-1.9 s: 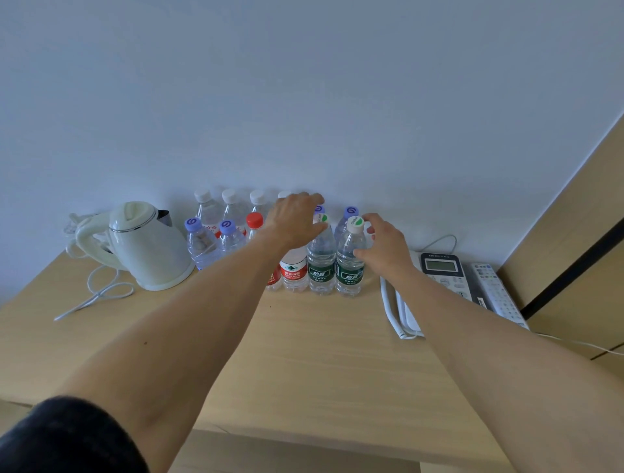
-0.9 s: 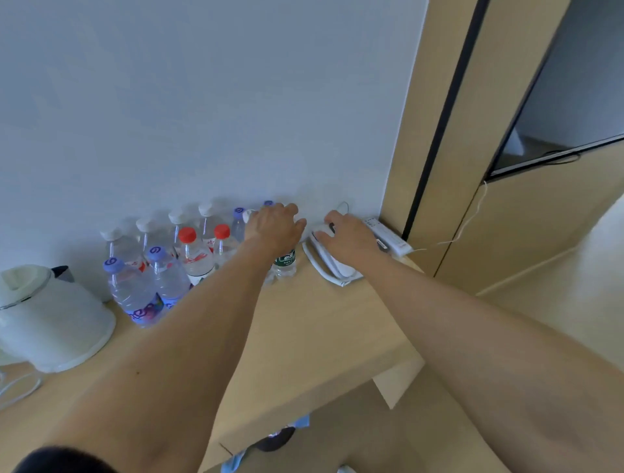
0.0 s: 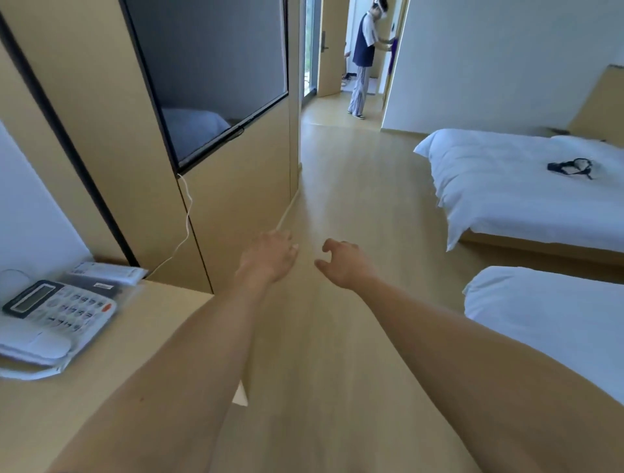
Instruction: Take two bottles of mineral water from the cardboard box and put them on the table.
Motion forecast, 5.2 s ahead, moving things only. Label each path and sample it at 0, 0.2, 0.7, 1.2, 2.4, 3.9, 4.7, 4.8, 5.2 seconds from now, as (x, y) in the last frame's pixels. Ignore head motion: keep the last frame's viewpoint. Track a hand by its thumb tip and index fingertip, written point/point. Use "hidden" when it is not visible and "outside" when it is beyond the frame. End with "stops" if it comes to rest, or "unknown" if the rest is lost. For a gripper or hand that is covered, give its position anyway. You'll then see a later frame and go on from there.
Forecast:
left hand: (295, 244)/(288, 240) (339, 236)/(331, 230) (403, 208)/(393, 203) (392, 177)/(385, 176) (390, 129)/(386, 130) (389, 106)/(387, 107) (402, 96)/(400, 97) (403, 94)/(401, 96) (403, 87)/(402, 88)
right hand: (316, 260)/(325, 248) (365, 248)/(373, 238) (435, 221)/(439, 217) (416, 188)/(423, 185) (403, 138)/(408, 138) (398, 111)/(402, 112) (410, 99)/(413, 102) (411, 98)/(414, 100) (412, 89)/(414, 92)

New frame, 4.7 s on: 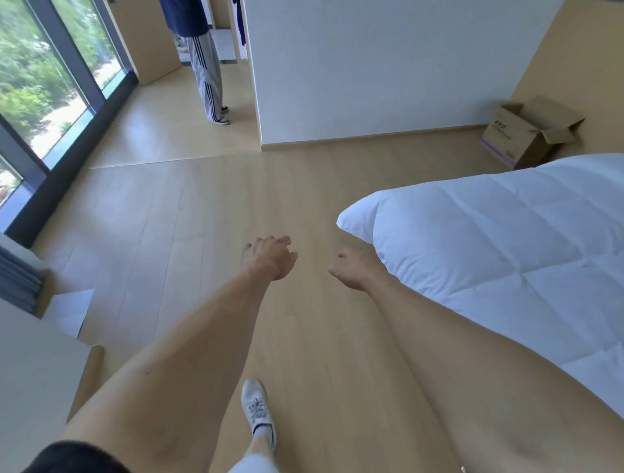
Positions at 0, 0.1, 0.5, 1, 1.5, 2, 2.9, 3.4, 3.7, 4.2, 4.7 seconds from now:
left hand: (294, 250)/(287, 240) (293, 229)/(288, 222) (281, 154)/(280, 151) (300, 121)/(299, 120) (318, 90)/(321, 86) (357, 76)/(362, 73) (416, 57)/(418, 56) (454, 50)/(457, 50) (471, 53)/(475, 54) (499, 46)/(500, 49) (518, 46)/(518, 48)
right hand: (331, 265)/(341, 253) (328, 243)/(338, 234) (312, 167)/(320, 168) (316, 126)/(325, 127) (335, 97)/(343, 99) (372, 84)/(379, 87) (426, 63)/(435, 66) (463, 55)/(471, 59) (485, 55)/(494, 59) (506, 49)/(513, 54) (528, 51)/(534, 56)

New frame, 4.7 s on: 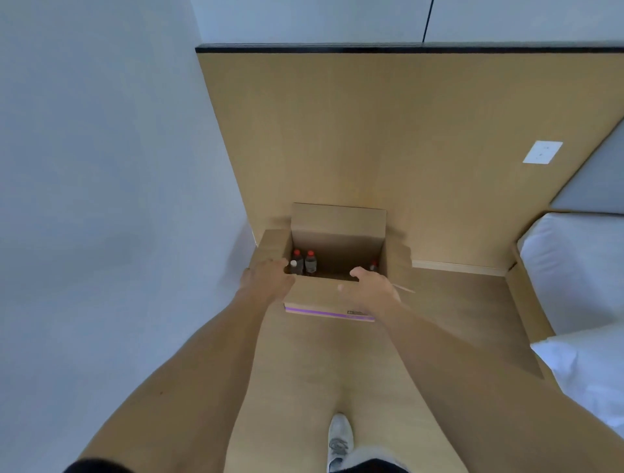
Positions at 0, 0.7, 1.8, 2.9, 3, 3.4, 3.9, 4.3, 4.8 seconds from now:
tall red-capped water bottle with red and white label: (311, 262) (311, 262) (311, 262) (316, 265) (316, 266) (319, 265) (326, 249) (332, 211) (351, 149)
short red-capped water bottle with red label: (373, 267) (373, 267) (373, 267) (368, 275) (367, 275) (359, 272) (347, 251) (349, 215) (376, 157)
left hand: (288, 274)/(285, 266) (318, 205)/(312, 203) (319, 254)/(311, 251) (323, 267)/(311, 264) (323, 269)/(311, 264) (325, 269)/(316, 265) (331, 250)/(329, 249) (339, 213)/(339, 216) (360, 154)/(356, 155)
right hand: (341, 284)/(352, 274) (362, 215)/(372, 214) (346, 258)/(355, 259) (360, 276)/(368, 279) (360, 275)/(370, 278) (351, 275)/(360, 273) (343, 258)/(345, 255) (346, 220)/(344, 226) (366, 160)/(371, 165)

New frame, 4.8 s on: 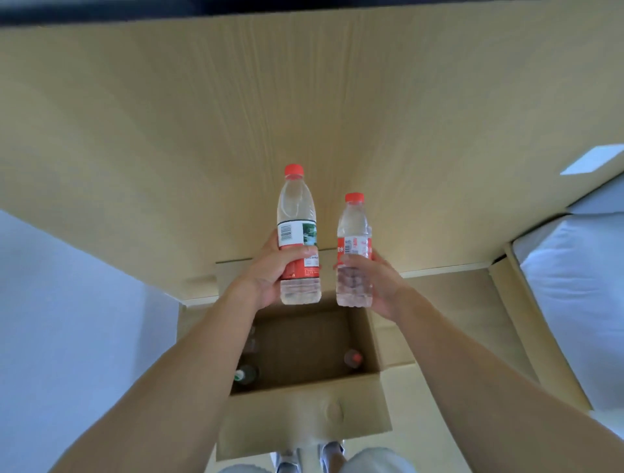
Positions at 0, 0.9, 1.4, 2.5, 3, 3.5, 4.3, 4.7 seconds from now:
tall red-capped water bottle with red and white label: (297, 237) (406, 228) (517, 286) hidden hidden hidden hidden hidden
short red-capped water bottle with red label: (354, 252) (463, 256) (573, 362) hidden hidden hidden hidden hidden
left hand: (321, 256)/(309, 235) (409, 263)/(405, 217) (515, 340)/(514, 286) unknown
right hand: (335, 264)/(341, 253) (432, 272)/(452, 244) (518, 375)/(537, 344) unknown

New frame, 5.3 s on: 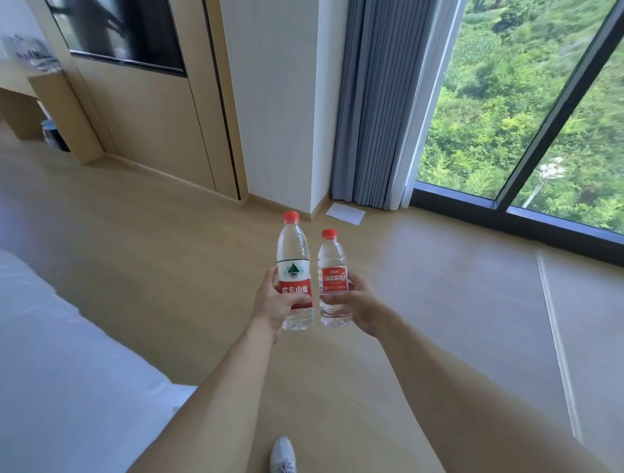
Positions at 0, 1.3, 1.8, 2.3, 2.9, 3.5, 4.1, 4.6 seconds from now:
tall red-capped water bottle with red and white label: (294, 272) (186, 139) (134, 132) (85, 115) (22, 95) outside outside outside
short red-capped water bottle with red label: (333, 279) (207, 138) (153, 128) (103, 112) (45, 102) (19, 96) outside outside
left hand: (311, 303)/(292, 269) (205, 153)/(177, 139) (152, 143)/(127, 132) (103, 127)/(82, 115) (42, 101)/(20, 96) (13, 101)/outside outside outside
right hand: (322, 306)/(327, 282) (210, 151)/(204, 142) (154, 139)/(148, 132) (103, 124)/(98, 115) (46, 111)/(41, 105) (18, 104)/(16, 99) outside outside

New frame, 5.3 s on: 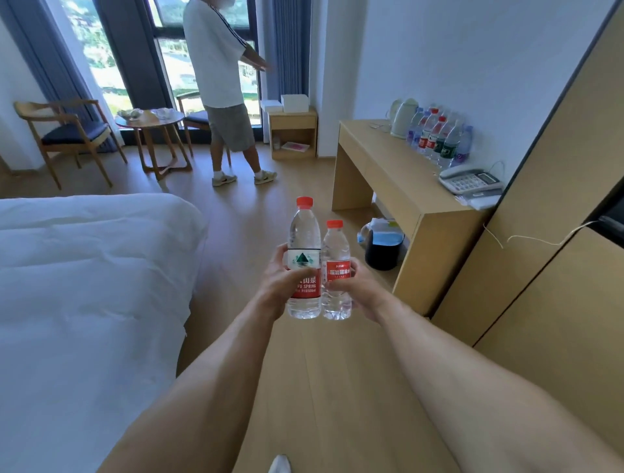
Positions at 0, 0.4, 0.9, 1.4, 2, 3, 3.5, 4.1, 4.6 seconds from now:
tall red-capped water bottle with red and white label: (304, 259) (304, 201) (306, 164) (329, 144) (335, 129) (367, 114) (393, 115) (402, 118) (403, 121)
short red-capped water bottle with red label: (336, 271) (330, 211) (324, 172) (344, 152) (345, 132) (375, 122) (398, 123) (407, 129) (407, 132)
left hand: (318, 275)/(300, 249) (312, 212)/(304, 195) (313, 170)/(305, 160) (335, 148)/(329, 142) (339, 129)/(337, 128) (371, 113)/(370, 114) (393, 115)/(398, 116) (400, 121)/(407, 117) (403, 122)/(406, 120)
right hand: (323, 289)/(331, 265) (316, 221)/(326, 208) (314, 179)/(320, 172) (335, 158)/(339, 153) (336, 137)/(341, 131) (366, 122)/(375, 122) (390, 123)/(400, 122) (399, 130)/(409, 129) (399, 133)/(409, 134)

